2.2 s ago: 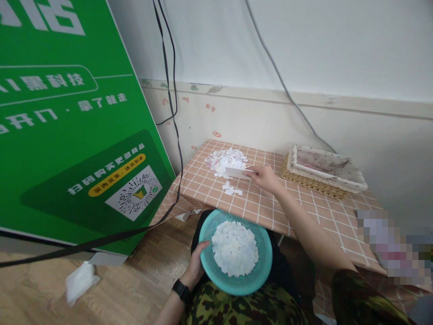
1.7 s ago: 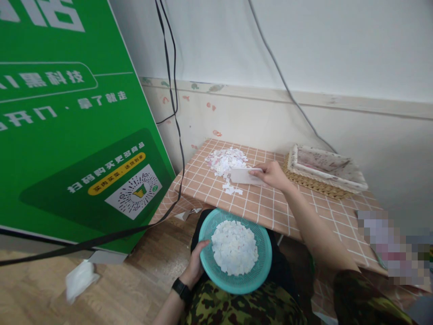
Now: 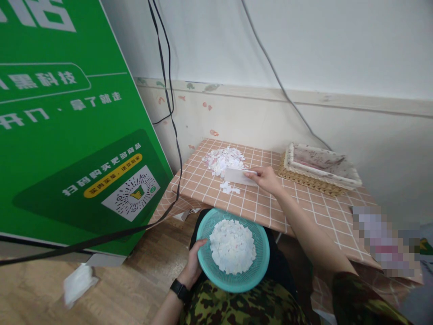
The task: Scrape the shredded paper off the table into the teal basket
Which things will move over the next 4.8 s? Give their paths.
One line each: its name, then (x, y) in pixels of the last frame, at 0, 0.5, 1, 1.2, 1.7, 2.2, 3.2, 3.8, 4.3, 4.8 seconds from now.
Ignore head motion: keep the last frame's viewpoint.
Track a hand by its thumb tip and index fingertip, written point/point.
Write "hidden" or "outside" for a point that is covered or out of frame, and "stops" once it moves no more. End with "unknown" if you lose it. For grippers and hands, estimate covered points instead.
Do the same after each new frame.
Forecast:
teal plastic basket: (233, 250) (234, 250) (234, 250) (233, 250) (233, 250) (231, 247) (220, 241) (214, 238) stops
white scraper card: (239, 177) (240, 175) (240, 176) (240, 176) (238, 177) (238, 182) (238, 204) (238, 192) (233, 203) (232, 189)
left hand: (206, 240)/(211, 240) (207, 240)/(212, 240) (207, 240)/(212, 240) (207, 240)/(212, 240) (207, 240)/(211, 241) (204, 238)/(207, 239) (194, 228)/(198, 228) (189, 226)/(193, 225) stops
right hand: (247, 173)/(247, 177) (249, 172)/(249, 176) (248, 174)/(248, 178) (249, 173)/(250, 178) (247, 174)/(246, 177) (249, 180)/(246, 182) (253, 209)/(245, 205) (250, 194)/(245, 195) (247, 201)/(241, 200) (241, 192)/(236, 191)

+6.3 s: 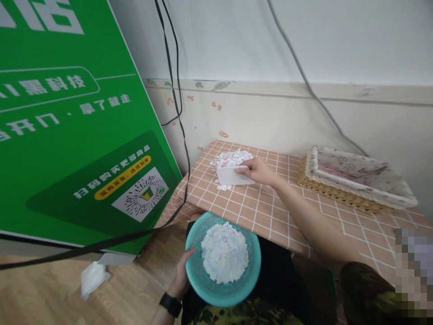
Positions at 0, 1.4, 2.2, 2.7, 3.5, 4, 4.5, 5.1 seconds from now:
teal plastic basket: (223, 259) (241, 264) stops
white scraper card: (233, 176) (235, 183) (244, 173) (252, 174) (233, 183) (235, 206) (257, 192) (246, 186)
left hand: (195, 248)/(201, 248) (211, 246)/(219, 246) stops
right hand: (238, 169)/(244, 176) (242, 176)/(249, 181) (249, 167)/(258, 172) (255, 167)/(260, 172) (243, 193)/(241, 194) (245, 224)/(237, 212) (269, 196)/(265, 195) (255, 186)/(253, 190)

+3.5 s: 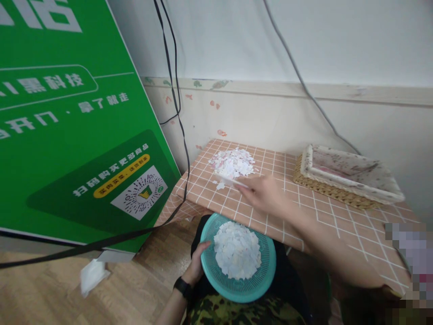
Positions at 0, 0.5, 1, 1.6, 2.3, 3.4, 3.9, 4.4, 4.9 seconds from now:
teal plastic basket: (238, 257) (238, 259) (239, 259) (238, 259) (238, 258) (222, 255) (233, 261) (238, 261) (236, 259)
white scraper card: (230, 181) (232, 203) (253, 189) (243, 184) (237, 185) (236, 197) (248, 193) (257, 200) (254, 195)
left hand: (210, 242)/(216, 243) (211, 242)/(217, 242) (211, 242)/(218, 241) (210, 243)/(217, 243) (209, 244)/(216, 243) (195, 241)/(200, 241) (204, 244)/(210, 245) (209, 245)/(216, 244) (208, 245)/(215, 243)
right hand: (240, 190)/(238, 191) (241, 220)/(234, 209) (264, 193)/(261, 192) (251, 183)/(249, 187) (245, 183)/(242, 185) (247, 198)/(243, 199) (257, 195)/(253, 194) (267, 201)/(263, 200) (263, 196)/(260, 197)

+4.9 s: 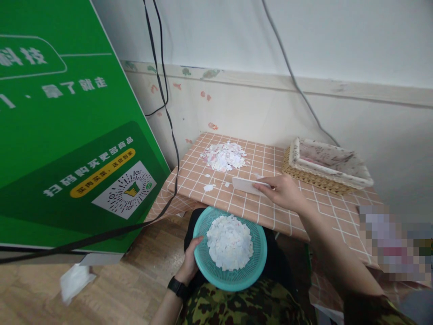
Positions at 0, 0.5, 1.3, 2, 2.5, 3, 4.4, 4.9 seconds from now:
white scraper card: (248, 186) (246, 182) (223, 182) (221, 182) (229, 179) (221, 185) (231, 180) (236, 178)
right hand: (256, 186)/(253, 187) (254, 179)/(253, 183) (232, 183)/(230, 186) (231, 183)/(228, 184) (239, 182)/(236, 182) (231, 192)/(227, 187) (239, 187)/(237, 184) (243, 186)/(239, 184)

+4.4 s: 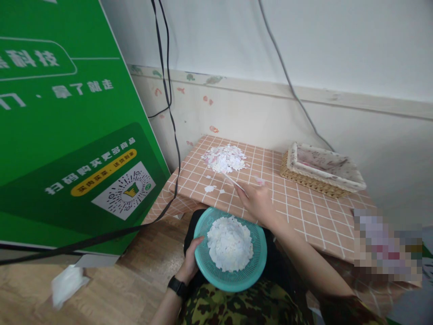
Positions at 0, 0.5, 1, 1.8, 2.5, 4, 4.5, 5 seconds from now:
teal plastic basket: (230, 249) (230, 249) (230, 249) (230, 249) (231, 249) (229, 250) (211, 243) (208, 242)
white scraper card: (232, 181) (237, 179) (232, 188) (217, 188) (238, 182) (238, 182) (231, 187) (229, 199)
left hand: (203, 237)/(209, 237) (203, 237)/(210, 236) (203, 237)/(209, 237) (203, 237)/(209, 236) (203, 237)/(210, 236) (203, 238)/(209, 237) (184, 235)/(188, 233) (179, 231)/(185, 229)
right hand: (240, 188)/(237, 185) (244, 187)/(240, 185) (240, 197)/(235, 192) (229, 198)/(224, 191) (245, 197)/(243, 190) (248, 187)/(244, 184) (242, 188)/(237, 187) (243, 203)/(235, 201)

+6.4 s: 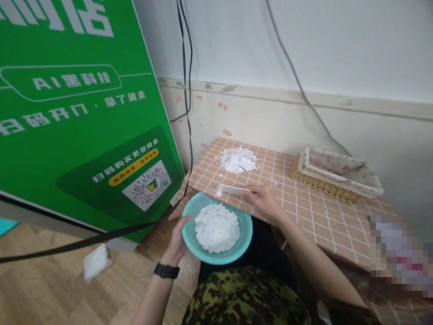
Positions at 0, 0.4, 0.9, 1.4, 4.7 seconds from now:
teal plastic basket: (217, 229) (217, 229) (216, 229) (215, 229) (231, 248)
white scraper card: (233, 190) (233, 189) (238, 180) (231, 196) (263, 168)
left hand: (192, 217)/(197, 215) (192, 218)/(197, 217) (191, 218)/(195, 218) (190, 217)/(194, 216) (208, 231)/(211, 232)
right hand: (244, 190)/(237, 189) (244, 191)/(238, 191) (248, 185)/(243, 183) (243, 194)/(236, 191) (271, 166)/(268, 164)

